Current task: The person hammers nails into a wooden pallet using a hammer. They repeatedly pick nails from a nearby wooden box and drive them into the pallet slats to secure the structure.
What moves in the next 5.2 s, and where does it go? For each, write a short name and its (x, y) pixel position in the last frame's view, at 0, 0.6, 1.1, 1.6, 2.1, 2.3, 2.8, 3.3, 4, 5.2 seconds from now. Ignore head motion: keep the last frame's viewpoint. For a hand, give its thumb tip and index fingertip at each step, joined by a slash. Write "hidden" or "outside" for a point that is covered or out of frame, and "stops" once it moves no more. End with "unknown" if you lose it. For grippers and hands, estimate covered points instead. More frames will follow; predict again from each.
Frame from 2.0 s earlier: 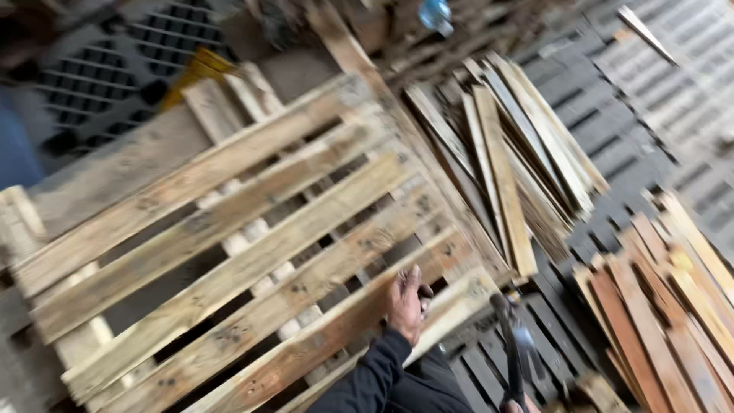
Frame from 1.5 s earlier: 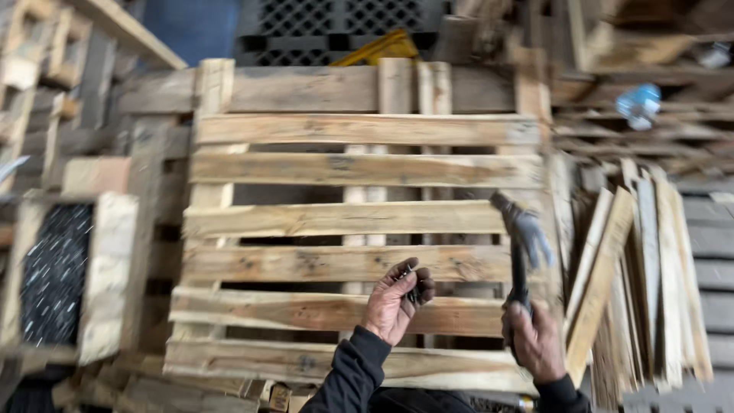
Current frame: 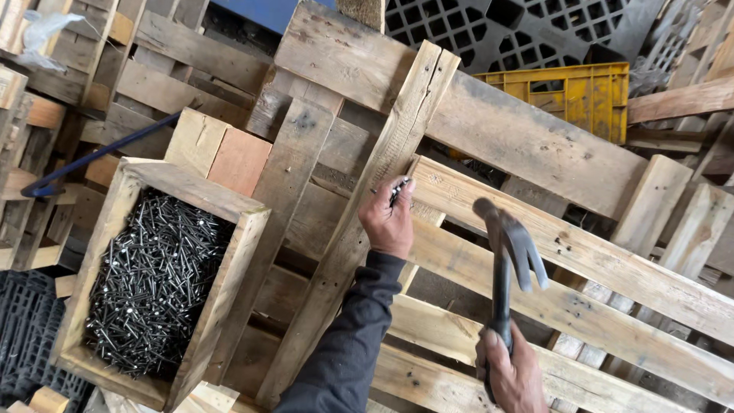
claw hammer with black grip: (501, 287) (486, 241) (561, 209) (511, 208) (542, 231) (541, 264) (496, 250) (489, 246) outside (474, 305)
handful of steel nails: (398, 190) (407, 189) (370, 175) (363, 168) (377, 178) (413, 188) (427, 186) (383, 182) (376, 177) (386, 218)
left hand: (413, 180)/(409, 176) (424, 184)/(421, 174) (370, 154)/(375, 163) (367, 156)/(367, 154) (389, 161)/(397, 165) (429, 179)/(429, 170) (442, 188)/(445, 176) (386, 169)/(384, 154) (382, 155)/(383, 160) (380, 198)/(387, 195)
right hand: (487, 329)/(482, 335) (497, 291)/(492, 301) (554, 267)/(534, 283) (532, 261)/(517, 279) (530, 291)/(517, 301) (518, 300)/(502, 309) (494, 302)/(491, 308) (512, 282)/(502, 289) outside/(679, 312) (475, 336)/(468, 347)

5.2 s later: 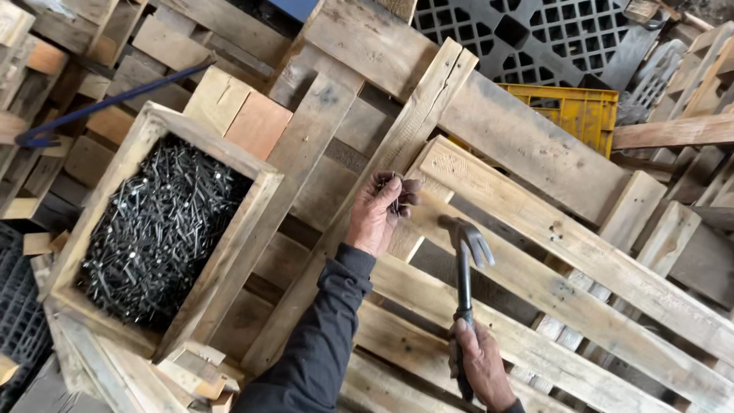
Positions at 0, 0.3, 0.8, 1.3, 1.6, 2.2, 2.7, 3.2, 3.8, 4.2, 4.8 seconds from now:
claw hammer with black grip: (464, 293) (470, 296) (483, 294) (491, 260) (489, 243) (493, 290) (441, 303) (473, 286) (506, 245) (577, 298) (459, 248)
handful of steel nails: (397, 198) (386, 213) (392, 194) (396, 194) (397, 192) (370, 219) (349, 231) (374, 214) (371, 205) (366, 201) (358, 203)
left hand: (394, 180)/(400, 177) (383, 193)/(393, 191) (409, 179)/(407, 173) (412, 189)/(413, 181) (411, 190)/(414, 181) (392, 209)/(383, 197) (378, 226)/(370, 216) (398, 207)/(391, 194) (399, 191)/(379, 174) (376, 190)/(371, 185) (362, 186)/(362, 184)
right hand: (463, 320)/(454, 332) (466, 329)/(458, 338) (473, 330)/(464, 334) (474, 306)/(462, 305) (484, 297)/(472, 299) (477, 333)/(469, 338) (446, 349)/(444, 360) (465, 318)/(459, 329) (512, 290)/(501, 281) (513, 278)/(495, 288) (468, 278)/(465, 293)

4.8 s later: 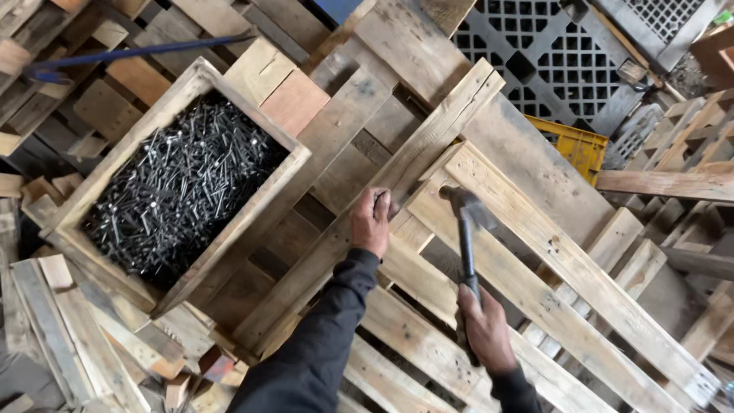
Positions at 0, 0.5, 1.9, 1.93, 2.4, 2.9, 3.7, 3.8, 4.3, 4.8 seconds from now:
claw hammer with black grip: (467, 258) (463, 283) (488, 272) (517, 270) (569, 256) (608, 289) (454, 270) (452, 267) (423, 330) (439, 331)
handful of steel nails: (380, 202) (398, 219) (407, 209) (405, 208) (381, 190) (376, 191) (369, 212) (367, 221) (367, 258) (363, 241)
left hand: (388, 187)/(386, 185) (397, 201)/(399, 204) (428, 204)/(431, 195) (428, 204)/(431, 193) (390, 172)/(386, 175) (377, 179)/(374, 170) (365, 187)/(371, 185) (363, 198)/(368, 198) (371, 235)/(372, 239) (380, 239)/(379, 234)
right hand: (473, 285)/(466, 300) (461, 323)/(454, 338) (485, 318)/(473, 318) (498, 320)/(484, 318) (548, 323)/(527, 327) (565, 320)/(541, 322) (457, 298)/(451, 309) (451, 307)/(444, 321) (420, 369)/(419, 376) (435, 363)/(430, 375)

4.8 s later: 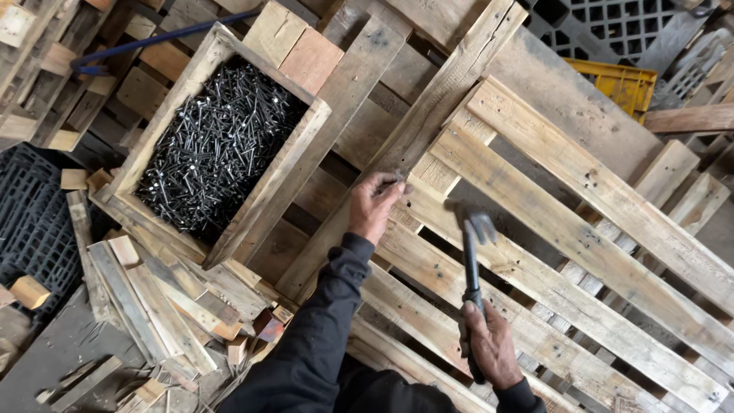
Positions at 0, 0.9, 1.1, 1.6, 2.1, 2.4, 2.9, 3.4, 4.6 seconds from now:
claw hammer with black grip: (471, 275) (453, 246) (525, 260) (497, 259) (458, 282) (457, 281) (435, 281) (521, 252) (685, 283)
handful of steel nails: (388, 187) (399, 196) (382, 195) (376, 200) (384, 194) (387, 200) (373, 211) (382, 188) (367, 178)
left hand: (404, 184)/(403, 179) (419, 187)/(419, 177) (402, 179)/(400, 169) (403, 203)/(393, 189) (409, 194)/(396, 189) (407, 197)/(400, 186) (401, 201)/(396, 207) (407, 178)/(397, 163) (375, 163)/(374, 160)
right hand: (469, 306)/(464, 318) (459, 286)/(464, 304) (495, 313)/(483, 303) (482, 299)/(471, 313) (454, 310)/(448, 324) (450, 305)/(444, 316) (438, 320)/(435, 331) (511, 303)/(492, 301) (661, 291)/(602, 257)

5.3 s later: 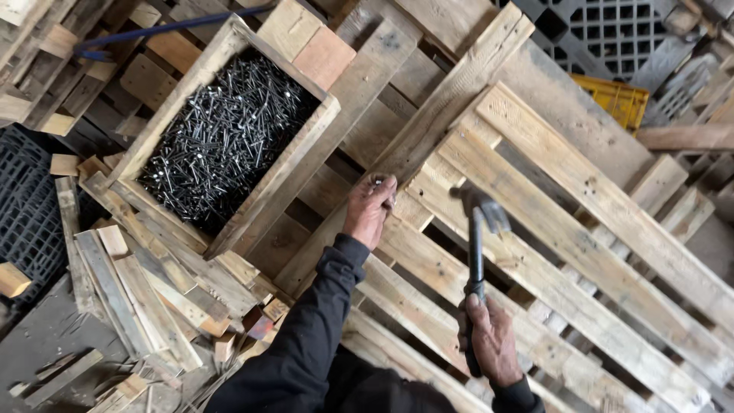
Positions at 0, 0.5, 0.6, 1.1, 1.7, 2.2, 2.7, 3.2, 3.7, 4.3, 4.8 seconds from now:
claw hammer with black grip: (476, 262) (479, 260) (487, 254) (623, 327) (458, 242) (453, 242) (462, 244) (453, 302) (458, 303) (475, 284) (472, 287)
handful of steel nails: (381, 190) (403, 191) (405, 191) (382, 183) (364, 182) (366, 179) (373, 209) (367, 242) (377, 233) (381, 229) (369, 229)
left hand: (395, 177)/(394, 184) (421, 180)/(420, 170) (422, 182)/(420, 172) (391, 175)/(389, 164) (371, 163)/(365, 154) (363, 161)/(362, 159) (372, 189)/(369, 188) (366, 225)/(372, 227) (394, 216)/(392, 207) (394, 221)/(396, 210) (387, 219)/(387, 208)
right hand: (475, 302)/(466, 316) (479, 297)/(471, 309) (482, 299)/(470, 303) (544, 312)/(509, 291) (460, 269)/(452, 271) (458, 259)/(457, 275) (458, 269)/(453, 287) (454, 332)/(453, 343) (463, 337)/(460, 350) (473, 340)/(464, 334) (472, 332)/(463, 333)

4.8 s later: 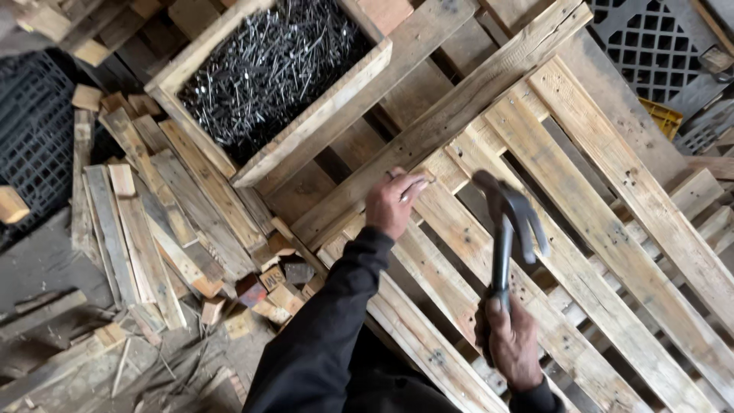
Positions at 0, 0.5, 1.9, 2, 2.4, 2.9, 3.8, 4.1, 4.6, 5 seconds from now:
claw hammer with black grip: (501, 258) (460, 284) (458, 288) (466, 285) (516, 267) (479, 232) (686, 336) (533, 233) (509, 254) (484, 274)
handful of steel nails: (403, 188) (387, 185) (393, 198) (397, 195) (399, 189) (396, 188) (376, 171) (373, 169) (390, 203) (402, 191)
left hand: (422, 180)/(424, 169) (409, 210)/(398, 181) (426, 198)/(414, 182) (426, 195)/(414, 181) (425, 191)/(411, 170) (426, 189)/(417, 170) (381, 162)/(375, 145) (377, 152)/(376, 154) (398, 180)/(404, 186) (424, 181)/(427, 174)
right hand: (498, 301)/(483, 306) (458, 311)/(451, 332) (454, 315)/(447, 329) (460, 315)/(454, 320) (507, 302)/(487, 310) (478, 263)/(475, 280) (586, 273)/(550, 256) (515, 288)/(496, 280) (500, 300)/(486, 305) (482, 312)/(469, 322)

